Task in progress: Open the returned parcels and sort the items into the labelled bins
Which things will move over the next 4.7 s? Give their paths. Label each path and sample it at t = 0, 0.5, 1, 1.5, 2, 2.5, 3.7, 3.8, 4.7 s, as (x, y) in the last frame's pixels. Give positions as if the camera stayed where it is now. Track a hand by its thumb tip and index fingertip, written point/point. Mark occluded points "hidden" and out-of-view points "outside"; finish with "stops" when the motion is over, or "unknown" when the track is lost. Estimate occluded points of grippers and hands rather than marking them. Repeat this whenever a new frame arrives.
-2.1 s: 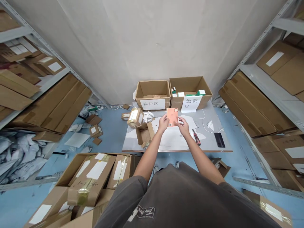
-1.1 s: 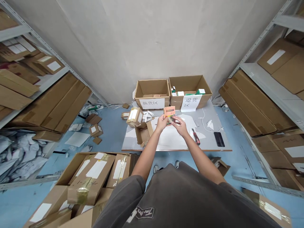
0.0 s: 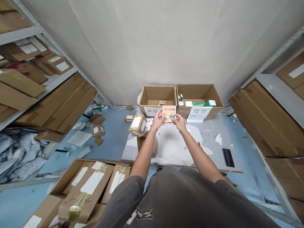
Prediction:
small orange product box: (169, 115) (163, 105) (154, 99) (155, 102) stops
clear plastic wrap: (169, 151) (169, 151) (169, 151) (169, 151) (169, 151) (177, 154) (148, 137) (148, 140) (146, 146)
left hand: (168, 116)/(163, 108) (158, 104)/(155, 97) (147, 96)/(145, 90) (148, 98)/(144, 91) (168, 129)/(166, 121) (170, 158)/(171, 153) (149, 140)/(147, 136) (149, 140)/(148, 137) (142, 155)/(141, 144)
right hand: (171, 117)/(173, 115) (164, 106)/(165, 100) unknown

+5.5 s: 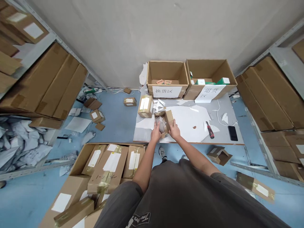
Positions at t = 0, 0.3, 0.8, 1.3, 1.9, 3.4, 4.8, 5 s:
small opened cardboard box: (164, 124) (193, 119) (273, 171) (268, 175) hidden hidden hidden hidden
clear plastic wrap: (162, 125) (194, 121) (281, 173) hidden hidden hidden hidden hidden
taped cardboard parcel with white label: (88, 221) (88, 221) (88, 221) (88, 221) (88, 221) (126, 181) (178, 124) (178, 124)
left hand: (161, 133)/(160, 121) (185, 128)/(191, 117) (259, 167)/(274, 162) (264, 165)/(268, 156) (188, 150)/(183, 140) outside (182, 129)/(175, 126) (183, 131)/(176, 123)
right hand: (171, 131)/(170, 122) (197, 132)/(199, 122) (269, 183)/(280, 179) (281, 181)/(293, 180) (205, 140)/(205, 131) (128, 201)/(124, 187) (191, 118)/(189, 113) (191, 128)/(192, 120)

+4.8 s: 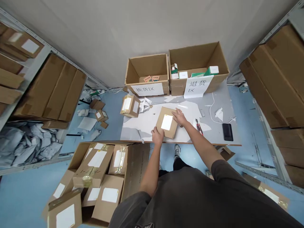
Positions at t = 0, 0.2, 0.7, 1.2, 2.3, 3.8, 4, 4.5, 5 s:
taped cardboard parcel with white label: (167, 122) (168, 122) (167, 122) (160, 129) (161, 123) (161, 119) (160, 113) (160, 109) (160, 123)
left hand: (162, 130)/(156, 127) (163, 132)/(157, 124) (161, 134)/(160, 124) (157, 123)/(154, 114) (157, 121)/(154, 110) (156, 113)/(155, 107) (157, 112)/(153, 104) (158, 119)/(155, 109) (155, 115)/(154, 109)
right hand: (174, 118)/(173, 112) (173, 128)/(175, 119) (170, 137)/(172, 125) unknown

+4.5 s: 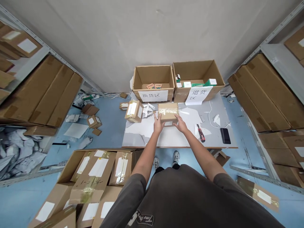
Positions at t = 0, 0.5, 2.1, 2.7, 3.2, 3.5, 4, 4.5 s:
taped cardboard parcel with white label: (168, 114) (170, 127) (167, 121) (167, 121) (171, 123) stops
left hand: (165, 123)/(162, 114) (164, 119)/(161, 113) (165, 135)/(159, 126) (167, 134)/(163, 125) (169, 138)/(166, 131) (168, 140)/(162, 129) (168, 138)/(163, 126) (166, 139)/(160, 128)
right hand: (174, 124)/(174, 114) (176, 117)/(177, 113) (164, 139)/(161, 131) (171, 134)/(170, 125) (167, 140)/(162, 133) (173, 137)/(173, 128) (175, 136)/(173, 127) (165, 138)/(162, 132)

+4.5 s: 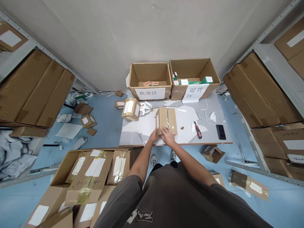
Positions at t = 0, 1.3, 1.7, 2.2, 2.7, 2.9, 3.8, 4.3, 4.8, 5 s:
left hand: (164, 137)/(158, 126) (164, 136)/(158, 128) (162, 138)/(159, 126) (168, 135)/(161, 124) (167, 138)/(162, 127) (164, 132)/(163, 121) (167, 114)/(167, 113) (160, 128)/(157, 127) (167, 140)/(165, 126) (167, 141)/(167, 128)
right hand: (163, 136)/(159, 129) (165, 138)/(159, 131) (171, 136)/(171, 125) (170, 132)/(166, 123) (169, 136)/(164, 129) (173, 135)/(175, 127) (170, 136)/(170, 131) (174, 122)/(176, 118) (170, 132)/(173, 120) (172, 141)/(172, 127)

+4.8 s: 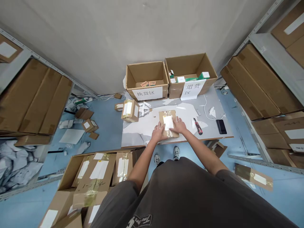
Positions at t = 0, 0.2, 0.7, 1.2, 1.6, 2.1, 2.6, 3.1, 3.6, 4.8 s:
taped cardboard parcel with white label: (169, 124) (168, 124) (167, 117) (164, 115) (165, 120) (166, 122) (165, 123) (164, 122) (165, 122) (163, 126)
red and black utility knife: (198, 127) (198, 127) (198, 127) (197, 122) (185, 114) (163, 115) (163, 116) (169, 124) (177, 135) (184, 127)
left hand: (167, 138)/(164, 125) (168, 140)/(167, 127) (169, 130)/(166, 120) (168, 130)/(163, 119) (173, 133)/(165, 124) (162, 121)/(155, 112) (161, 122)/(156, 113) (160, 122)/(156, 113) (160, 122)/(156, 113) (172, 133)/(166, 124)
right hand: (170, 130)/(172, 118) (173, 139)/(172, 125) (184, 128)/(184, 119) (197, 125)/(198, 124) (184, 115)/(185, 114) (164, 117)/(163, 112) (165, 119)/(163, 113) (170, 127)/(169, 123) (180, 140)/(177, 133) (184, 126)/(183, 124)

